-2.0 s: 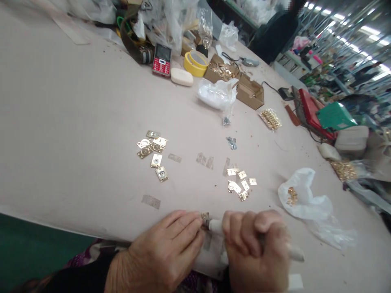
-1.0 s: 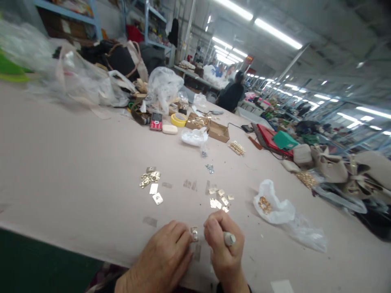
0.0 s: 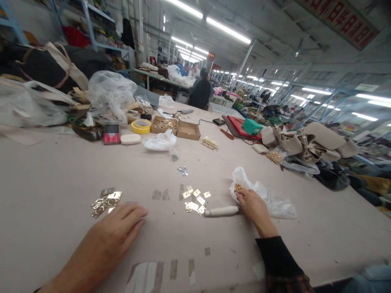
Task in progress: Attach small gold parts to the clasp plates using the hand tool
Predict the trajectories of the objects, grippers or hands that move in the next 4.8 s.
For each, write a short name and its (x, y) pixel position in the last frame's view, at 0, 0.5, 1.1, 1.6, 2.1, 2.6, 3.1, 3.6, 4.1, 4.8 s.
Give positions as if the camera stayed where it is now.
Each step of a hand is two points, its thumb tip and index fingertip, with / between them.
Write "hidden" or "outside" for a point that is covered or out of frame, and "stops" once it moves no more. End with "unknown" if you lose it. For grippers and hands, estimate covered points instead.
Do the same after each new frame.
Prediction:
gold clasp plate: (131, 233) (117, 223) stops
gold clasp plate: hidden hidden hidden hidden (193, 216) (185, 232) (177, 241) (159, 237) stops
small gold clasp part: hidden hidden (233, 210) (208, 220) (197, 228) (185, 239) hidden hidden hidden hidden
left hand: (142, 220)/(148, 214) (185, 204)/(190, 208) (190, 210)/(191, 216) (186, 212)/(190, 214) (188, 219)/(190, 224) (184, 239)/(191, 232) (173, 247)/(181, 247) (151, 251)/(165, 243) (152, 254)/(164, 243) (152, 255)/(165, 243)
right hand: (239, 194)/(237, 195) (241, 197)/(240, 201) (235, 207)/(235, 218) (209, 222)/(208, 227) (199, 229)/(197, 229) (187, 238)/(185, 237) (184, 241)/(180, 238) (164, 244)/(157, 247) (190, 178)/(182, 170) (181, 185)/(176, 185)

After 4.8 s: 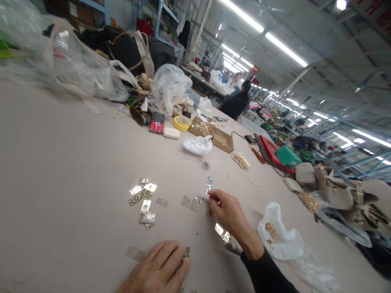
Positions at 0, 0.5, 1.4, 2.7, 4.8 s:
white-handled hand tool: (253, 253) (253, 253) (253, 253) (245, 245) (244, 242)
small silver washer: (208, 192) (197, 197) hidden hidden hidden
left hand: (179, 275)/(190, 263) (183, 283)/(192, 264) (182, 285)/(192, 263) unknown
right hand: (213, 200)/(207, 197) (203, 204)/(197, 204) (194, 259)/(183, 260) (245, 256)/(247, 235) (252, 258)/(251, 245)

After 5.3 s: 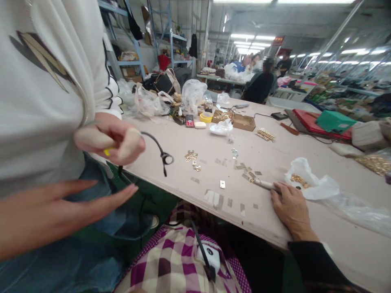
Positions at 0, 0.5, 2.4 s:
small white device with black cable: (208, 256) (208, 256) (106, 261)
right hand: (273, 190)/(274, 183) (235, 251)/(220, 237) (114, 271)/(108, 258)

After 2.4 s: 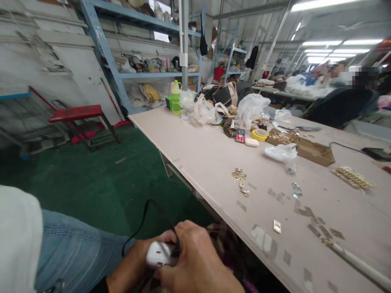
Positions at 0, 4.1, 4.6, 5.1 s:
left hand: (165, 259)/(162, 260) (247, 207)/(241, 212) (260, 212)/(263, 216) (274, 226)/(283, 225)

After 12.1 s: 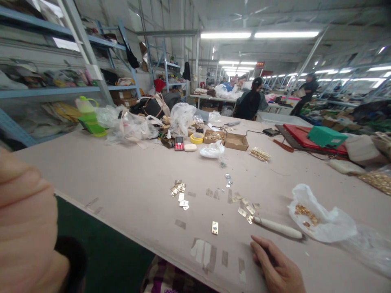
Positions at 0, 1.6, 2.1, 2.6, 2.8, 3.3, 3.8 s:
white-handled hand tool: (279, 228) (279, 228) (279, 228) (279, 228) (274, 226) (286, 224) (246, 227)
right hand: (254, 247)/(250, 240) (254, 246)/(250, 239) (254, 247)/(251, 240) (261, 245)/(255, 239) (274, 237)/(269, 222) (280, 226)/(281, 218) (263, 205)/(261, 211)

